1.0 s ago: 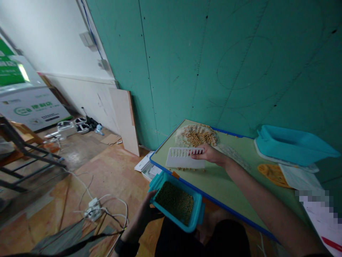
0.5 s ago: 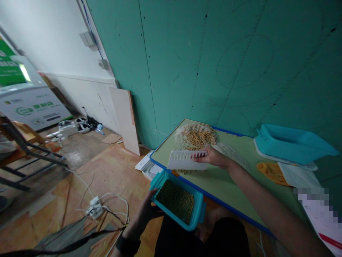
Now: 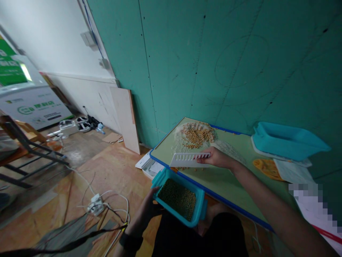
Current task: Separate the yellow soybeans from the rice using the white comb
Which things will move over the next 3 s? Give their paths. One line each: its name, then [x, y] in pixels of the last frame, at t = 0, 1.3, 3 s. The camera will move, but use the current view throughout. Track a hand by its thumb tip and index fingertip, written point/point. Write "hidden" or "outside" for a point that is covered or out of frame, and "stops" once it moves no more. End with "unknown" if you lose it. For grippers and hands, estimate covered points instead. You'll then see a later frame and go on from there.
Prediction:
white plastic comb: hidden [197, 185] [169, 151]
small teal container of beans: [178, 198] [189, 202] hidden
left hand: [157, 186]/[161, 189] [171, 199]/[169, 191] unknown

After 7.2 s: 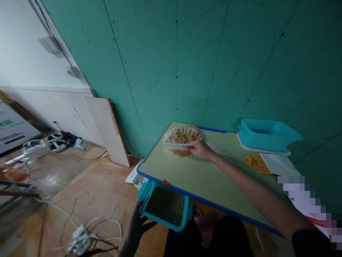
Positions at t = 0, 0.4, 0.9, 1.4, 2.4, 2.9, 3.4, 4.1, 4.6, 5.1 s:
white plastic comb: [178, 146] [180, 150] [180, 152] [177, 153] [175, 154] [174, 156] [174, 158] stops
left hand: [144, 203]/[144, 200] [146, 205]/[145, 200] [148, 210]/[145, 203] [144, 209]/[144, 201] [144, 206]/[141, 197] [143, 205]/[144, 195] [146, 204]/[150, 199] [148, 214]/[141, 196] [146, 210]/[142, 196] [146, 210]/[142, 196]
right hand: [184, 149]/[185, 151] [187, 153]/[182, 152] [187, 155]/[183, 154] [184, 156]/[182, 155] [181, 156]/[181, 155] [180, 158]/[183, 160] [179, 160]/[182, 162] [179, 161]/[183, 164] [179, 161]/[183, 164] [180, 161]/[186, 165]

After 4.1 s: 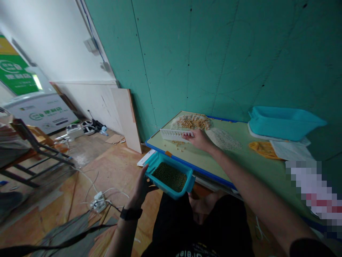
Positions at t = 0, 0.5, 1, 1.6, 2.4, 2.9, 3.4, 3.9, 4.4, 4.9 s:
white plastic comb: [178, 135] [177, 135] [178, 135] [176, 138] [178, 139] [179, 141] [181, 143] [185, 146] [192, 146] [211, 150]
small teal container of beans: [170, 176] [170, 176] [170, 176] [170, 176] [170, 175] [170, 176] [173, 177] [180, 182] [186, 185] [186, 184]
left hand: [151, 175]/[147, 165] [150, 172]/[148, 165] [149, 172]/[148, 165] [149, 171]/[148, 165] [148, 165]/[153, 165] [147, 164]/[154, 167] [150, 165]/[159, 169] [156, 168]/[163, 168] [160, 168]/[169, 173] [162, 166]/[169, 164]
right hand: [182, 137]/[186, 140] [182, 137]/[185, 141] [183, 137]/[188, 141] [181, 139]/[189, 143] [181, 141]/[188, 143] [182, 143]/[189, 146] [186, 145]/[190, 145] [191, 146]/[193, 146] [199, 145]/[199, 145] [216, 154]/[218, 161]

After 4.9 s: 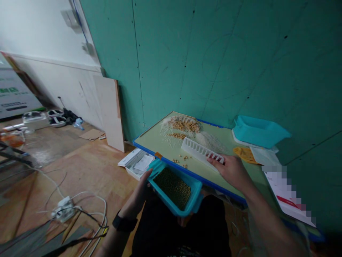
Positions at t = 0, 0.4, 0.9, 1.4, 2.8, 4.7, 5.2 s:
white plastic comb: [202, 153] [189, 161] [197, 149] [207, 146] hidden [174, 139] [173, 138]
small teal container of beans: [175, 188] [174, 188] [172, 189] [170, 188] [159, 179] stops
left hand: [151, 169]/[157, 165] [149, 172]/[157, 171] [147, 171]/[154, 176] [148, 169]/[155, 176] [138, 164]/[145, 166] [136, 164]/[144, 168] [134, 164]/[143, 169]
right hand: [208, 158]/[208, 165] [196, 165]/[191, 166] [203, 154]/[203, 159] [210, 147]/[211, 155] unknown

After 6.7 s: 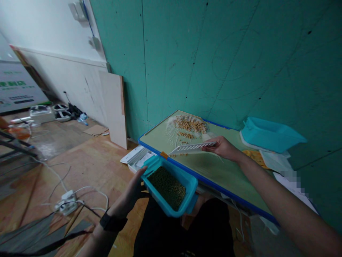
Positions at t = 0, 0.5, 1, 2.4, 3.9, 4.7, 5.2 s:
white plastic comb: [192, 149] [199, 159] [190, 149] [234, 193] [194, 138] [191, 143] [189, 145]
small teal container of beans: [169, 187] [175, 190] [170, 186] [189, 200] [173, 187] stops
left hand: [144, 168]/[151, 168] [150, 169]/[158, 170] [146, 167]/[152, 168] [164, 173]/[170, 172] [150, 166]/[158, 172] [148, 165]/[157, 171] [148, 166]/[155, 170]
right hand: [199, 151]/[198, 150] [208, 164]/[205, 162] [196, 152]/[195, 152] [251, 200]/[233, 200] [197, 141]/[200, 143] [195, 146]/[198, 147] [194, 148]/[200, 152]

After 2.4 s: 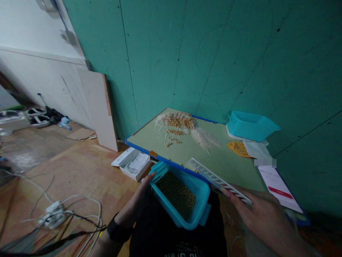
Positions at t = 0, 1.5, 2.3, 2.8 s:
white plastic comb: [218, 183] [182, 135] [179, 139] [177, 142]
small teal container of beans: [180, 195] [163, 185] stops
left hand: [153, 172]/[161, 171] [139, 166]/[149, 171] [137, 166]/[148, 170] [137, 166]/[146, 170]
right hand: [232, 188]/[218, 189] [185, 137]/[189, 138] [183, 142]/[186, 143] [181, 145]/[188, 148]

